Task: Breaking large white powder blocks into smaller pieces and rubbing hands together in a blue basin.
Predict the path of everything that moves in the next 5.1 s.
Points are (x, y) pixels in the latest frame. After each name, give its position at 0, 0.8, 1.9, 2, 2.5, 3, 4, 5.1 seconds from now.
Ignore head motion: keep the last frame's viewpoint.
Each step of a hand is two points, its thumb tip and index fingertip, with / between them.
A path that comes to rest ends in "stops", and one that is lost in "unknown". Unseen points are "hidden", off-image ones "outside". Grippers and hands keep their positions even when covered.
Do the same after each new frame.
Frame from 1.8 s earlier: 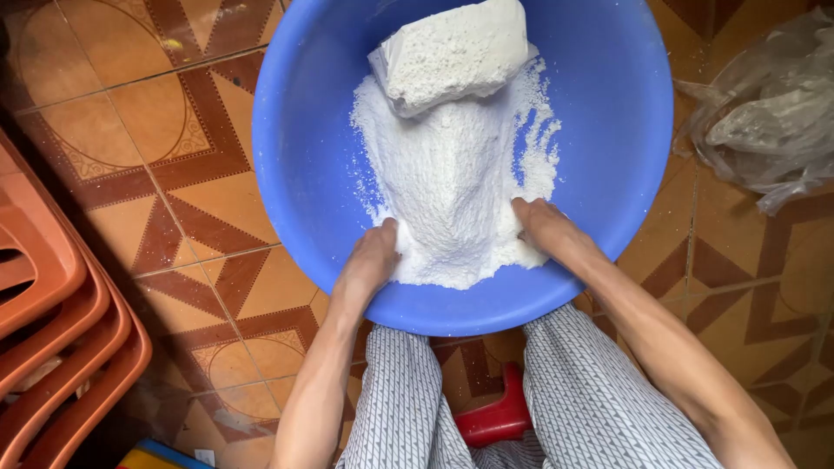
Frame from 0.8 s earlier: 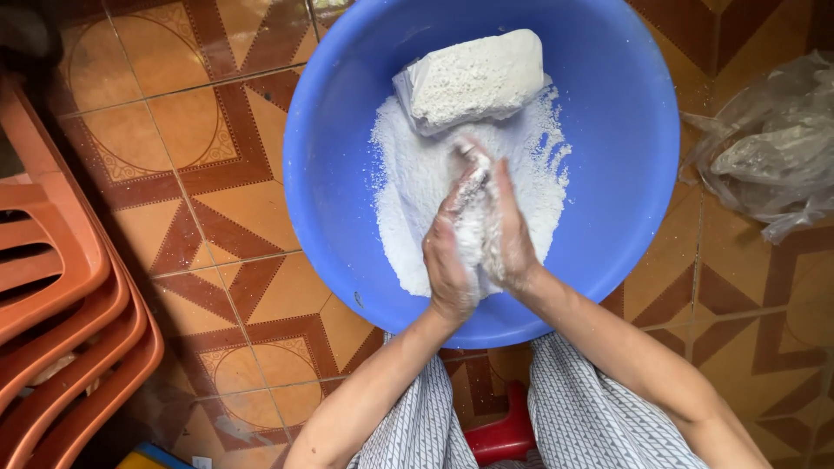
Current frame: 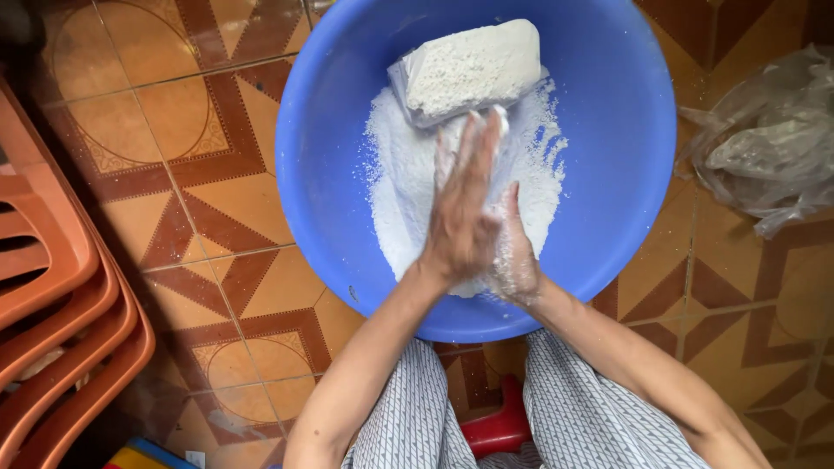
white powder: (485, 215) (497, 217) (489, 210) (475, 213) (459, 211) (456, 221) (466, 217) (486, 216)
left hand: (491, 224)/(493, 135) (500, 223)/(493, 142) (452, 196)/(422, 139) (451, 189)/(429, 131) (385, 166)/(371, 146) (409, 279)/(398, 254) (437, 206)/(463, 179) (525, 258)/(533, 169)
right hand: (519, 191)/(460, 204) (540, 193)/(491, 148) (568, 211)/(494, 122) (530, 218)/(469, 138) (527, 188)/(536, 165) (515, 271)/(513, 252) (476, 174)/(461, 122) (558, 184)/(472, 138)

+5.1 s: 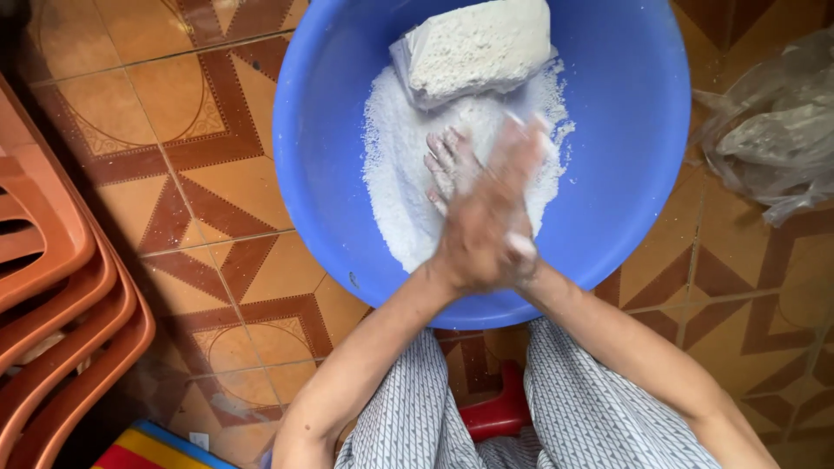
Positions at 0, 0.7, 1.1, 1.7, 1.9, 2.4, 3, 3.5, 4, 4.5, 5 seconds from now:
white powder: (485, 202) (493, 200) (481, 202) (472, 190) (463, 182) (456, 185) (462, 186) (451, 196) (498, 207) (493, 210) (504, 202)
left hand: (525, 246)/(534, 153) (520, 236)/(531, 151) (467, 189)/(457, 106) (436, 159)/(430, 112) (360, 87)/(364, 78) (368, 174)/(372, 149) (410, 171)/(413, 188) (420, 154)/(461, 159) (502, 233)/(499, 149) (521, 248)/(522, 156) (527, 241)/(533, 153)
right hand: (560, 169)/(471, 121) (541, 166)/(476, 137) (551, 177)/(482, 137) (600, 165)/(541, 89) (565, 87)/(563, 72) (529, 211)/(530, 162) (526, 172)/(535, 181) (436, 223)/(439, 179) (513, 203)/(482, 153) (520, 216)/(500, 164) (553, 183)/(500, 143)

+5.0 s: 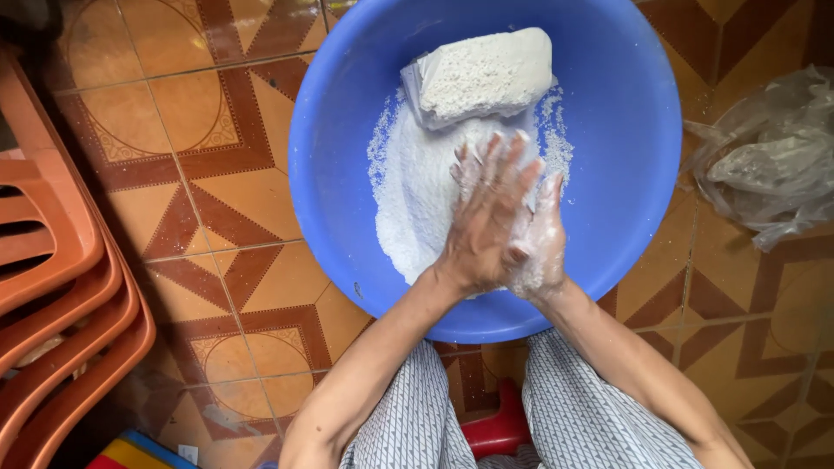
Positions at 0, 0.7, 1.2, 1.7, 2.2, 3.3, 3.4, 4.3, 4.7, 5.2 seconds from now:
white powder: (511, 221) (524, 216) (479, 213) (488, 213) (466, 208) (470, 205) (470, 212) (498, 218) (518, 217) (500, 215)
left hand: (534, 261)/(541, 177) (548, 261)/(572, 177) (488, 218)/(465, 142) (459, 196)/(437, 132) (376, 102)/(375, 114) (408, 186)/(412, 188) (411, 184)/(433, 189) (496, 223)/(495, 150) (525, 261)/(525, 177) (536, 264)/(547, 175)
right hand: (558, 205)/(508, 165) (576, 200)/(524, 146) (532, 217)/(475, 154) (569, 223)/(490, 145) (540, 164)/(530, 178) (523, 229)/(524, 233) (518, 224)/(513, 221) (523, 192)/(492, 184) (566, 180)/(494, 158) (551, 234)/(548, 165)

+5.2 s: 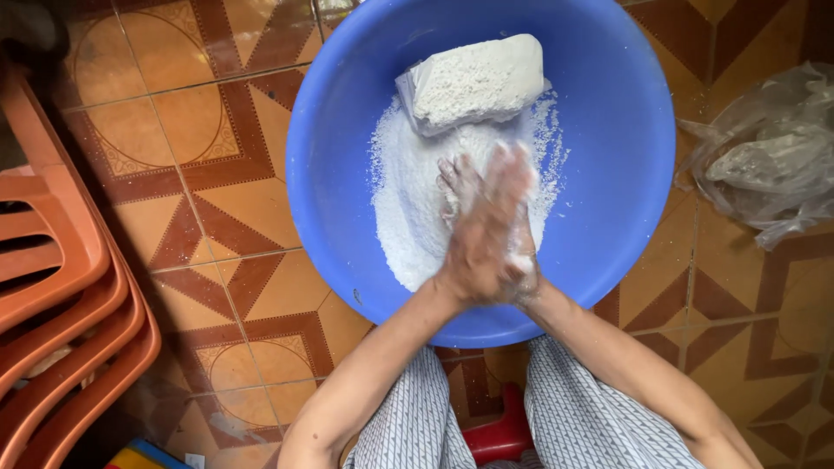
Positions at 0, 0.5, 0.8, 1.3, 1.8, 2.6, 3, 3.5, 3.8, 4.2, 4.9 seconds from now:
white powder: (493, 221) (508, 210) (492, 215) (487, 205) (457, 201) (462, 220) (456, 236) (478, 238) (499, 227) stops
left hand: (528, 271)/(537, 182) (512, 241)/(506, 157) (473, 205)/(459, 126) (452, 191)/(443, 116) (371, 133)/(365, 120) (409, 223)/(394, 221) (435, 196)/(471, 201) (458, 228)/(462, 168) (504, 248)/(499, 170) (510, 254)/(505, 174) (524, 278)/(525, 194)
right hand: (544, 239)/(539, 171) (554, 192)/(501, 136) (541, 212)/(480, 174) (503, 229)/(471, 164) (530, 139)/(531, 117) (522, 249)/(533, 254) (460, 236)/(456, 218) (489, 204)/(477, 175) (516, 231)/(507, 170) (521, 214)/(496, 171) (536, 231)/(513, 178)

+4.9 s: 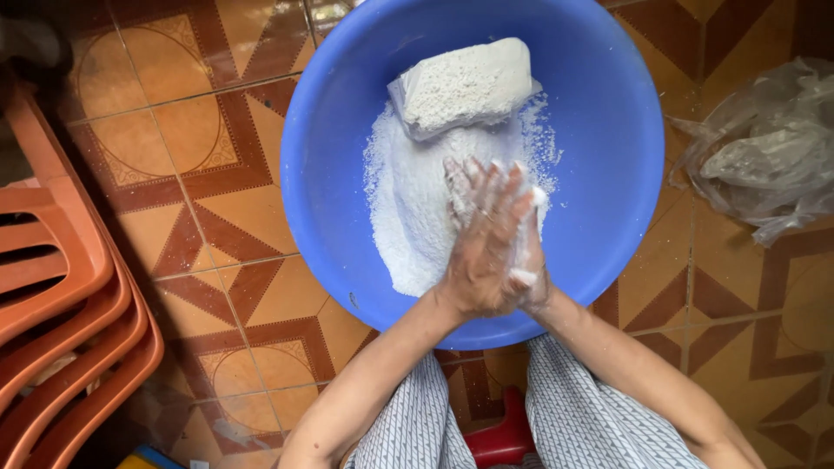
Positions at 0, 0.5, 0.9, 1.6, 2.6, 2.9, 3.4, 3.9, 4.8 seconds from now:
white powder: (502, 228) (505, 226) (483, 222) (462, 212) (463, 219) (462, 216) (455, 219) (479, 225) (511, 224)
left hand: (525, 276)/(526, 191) (515, 249)/(505, 170) (447, 187)/(436, 126) (411, 193)/(402, 138) (394, 248)/(397, 230) (412, 220)/(400, 233) (434, 177)/(468, 179) (453, 214)/(464, 154) (523, 259)/(519, 171)
right hand: (538, 229)/(515, 175) (560, 216)/(511, 163) (540, 242)/(481, 172) (489, 250)/(446, 187) (528, 262)/(524, 245) (526, 242)/(537, 253) (463, 227)/(457, 204) (506, 187)/(467, 172) (546, 201)/(486, 169)

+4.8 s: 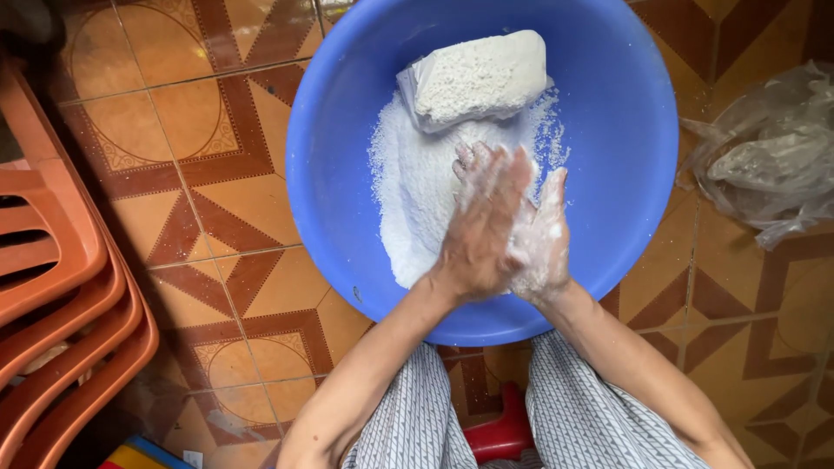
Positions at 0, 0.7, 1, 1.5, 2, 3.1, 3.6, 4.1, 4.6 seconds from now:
white powder: (515, 228) (517, 218) (507, 218) (497, 222) (463, 228) (464, 215) (471, 222) (453, 212) (505, 225)
left hand: (527, 265)/(524, 175) (542, 274)/(569, 189) (523, 260)/(543, 182) (471, 219)/(450, 140) (405, 176)/(389, 119) (415, 282)/(402, 243) (401, 205)/(414, 220) (411, 174)/(464, 164) (509, 258)/(500, 171)
right hand: (551, 205)/(490, 170) (536, 254)/(543, 166) (532, 248)/(516, 161) (537, 220)/(495, 146) (505, 278)/(458, 188) (512, 282)/(519, 244) (518, 241)/(531, 225) (489, 237)/(484, 176) (517, 198)/(466, 183)

